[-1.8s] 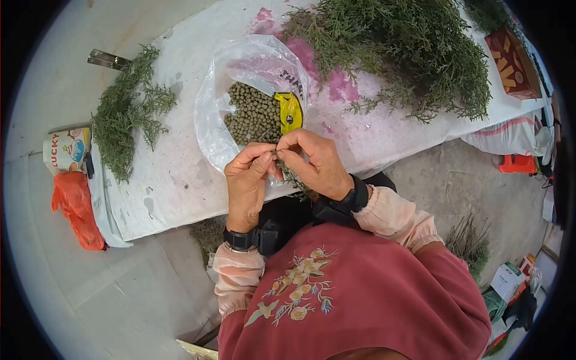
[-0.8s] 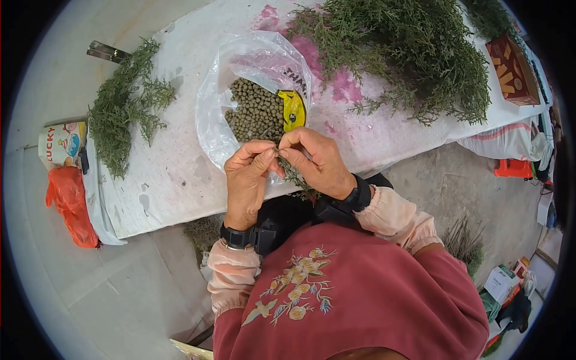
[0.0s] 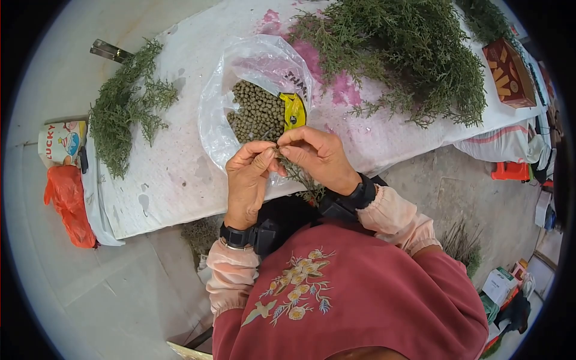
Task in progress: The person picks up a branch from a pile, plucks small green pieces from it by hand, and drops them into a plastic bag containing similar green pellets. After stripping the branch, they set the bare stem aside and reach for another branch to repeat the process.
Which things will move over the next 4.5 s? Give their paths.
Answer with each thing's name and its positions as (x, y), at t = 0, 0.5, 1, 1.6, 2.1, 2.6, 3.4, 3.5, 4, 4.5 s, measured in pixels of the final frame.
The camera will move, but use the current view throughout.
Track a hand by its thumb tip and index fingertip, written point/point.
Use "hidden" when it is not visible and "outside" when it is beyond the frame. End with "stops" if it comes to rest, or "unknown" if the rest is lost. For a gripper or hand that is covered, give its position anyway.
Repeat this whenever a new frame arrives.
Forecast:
green cypress sprig: (301, 177) (298, 178) (298, 177) (297, 177) (296, 177) (300, 189) hidden hidden hidden hidden
small green cypress sprig: hidden hidden hidden hidden hidden hidden (374, 136) (376, 149) (314, 193) (330, 194)
left hand: (268, 151)/(273, 145) (268, 151)/(271, 145) (268, 151)/(272, 147) (271, 153)/(274, 150) (272, 154)/(275, 149) (284, 171)/(287, 151) (70, 163)/(71, 155) (66, 163)/(66, 158) (253, 196)/(252, 174) (307, 170)/(300, 149)
right hand: (286, 151)/(283, 147) (286, 155)/(284, 151) (286, 153)/(285, 152) (286, 155)/(287, 152) (286, 153)/(286, 151) (302, 146)/(299, 135) (373, 122)/(359, 99) (371, 129)/(357, 101) (305, 176)/(295, 157) (320, 182)/(310, 162)

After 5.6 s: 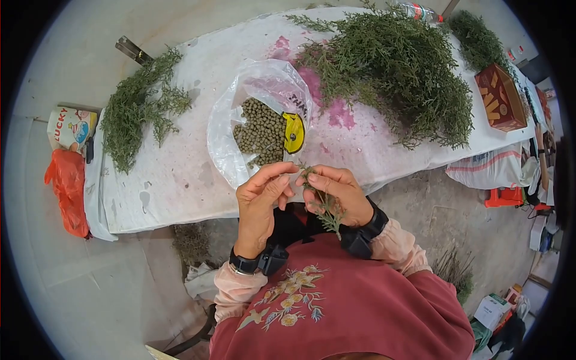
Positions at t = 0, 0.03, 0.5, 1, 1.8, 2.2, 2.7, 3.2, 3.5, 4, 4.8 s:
green cypress sprig: (311, 22) (311, 22) (311, 22) (311, 22) (311, 22) (311, 22) (300, 20) (321, 64) (315, 199) (315, 212) (318, 212)
left hand: (285, 177)/(290, 165) (283, 176)/(289, 165) (285, 177)/(288, 164) (278, 172)/(281, 161) (279, 174)/(282, 164) (279, 176)/(282, 168) (276, 177)/(281, 167) (276, 179)/(281, 168) (275, 179)/(277, 163) (296, 194)/(299, 186) (296, 194)/(300, 196)
right hand: (313, 177)/(301, 182) (314, 175)/(301, 181) (328, 166)/(312, 170) unknown

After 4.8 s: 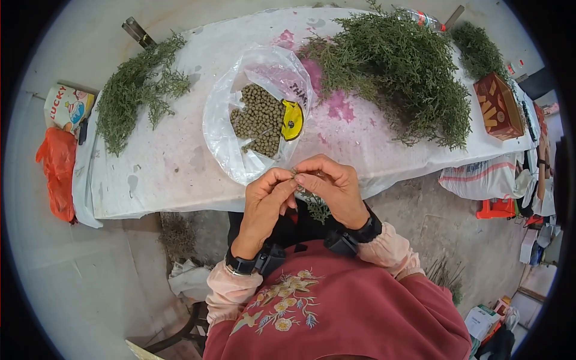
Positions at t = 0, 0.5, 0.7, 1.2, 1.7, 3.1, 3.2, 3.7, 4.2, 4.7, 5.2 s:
green cypress sprig: (314, 202) (311, 199) (309, 197) (306, 197) (303, 186) (287, 182) stops
left hand: (292, 180)/(296, 183) (285, 171)/(288, 166) (286, 168)/(289, 164) (282, 166)/(285, 167) (254, 138)/(255, 126) (261, 150)/(266, 145) stops
right hand: (304, 179)/(298, 173) (304, 171)/(304, 169) (303, 170)/(303, 168) (295, 169)/(296, 167) (295, 157)/(296, 156) (280, 152)/(282, 149) stops

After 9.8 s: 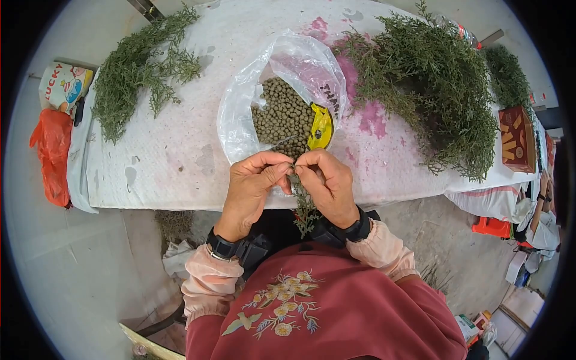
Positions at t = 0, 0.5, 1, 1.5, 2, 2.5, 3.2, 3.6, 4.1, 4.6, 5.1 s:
green cypress sprig: (304, 202) (303, 202) (303, 202) (308, 199) (147, 139) hidden hidden hidden hidden hidden hidden
green cypress sprig: hidden hidden hidden hidden hidden hidden (467, 142) (427, 153) (487, 205) (381, 208) (355, 218)
left hand: (283, 165)/(289, 160) (283, 165)/(289, 162) (286, 166)/(291, 161) (276, 165)/(286, 152) (150, 141)/(157, 140) (59, 101)/(69, 89) (361, 212)/(365, 178) (414, 183)/(412, 130) (408, 168)/(402, 129) (362, 198)/(364, 174) (340, 196)/(341, 175)
right hand: (302, 168)/(304, 167) (302, 168)/(302, 167) (301, 167)/(301, 167) (316, 159)/(310, 156) (374, 154)/(367, 130) (399, 135)/(406, 115) (488, 170)/(487, 159) (432, 184)/(432, 176) (508, 236)/(501, 220) (390, 187)/(382, 192) (354, 186)/(348, 192)

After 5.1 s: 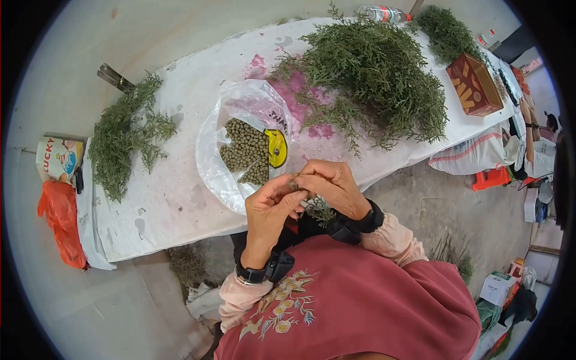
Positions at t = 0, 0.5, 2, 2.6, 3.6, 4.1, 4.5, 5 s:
green cypress sprig: (315, 205) (307, 227) (302, 195) (288, 200) stops
left hand: (297, 192)/(295, 176) (294, 193)/(310, 194) (256, 180)/(257, 170) stops
right hand: (304, 181)/(303, 187) (305, 180)/(291, 180) (289, 169)/(287, 167) (274, 177)/(272, 174) stops

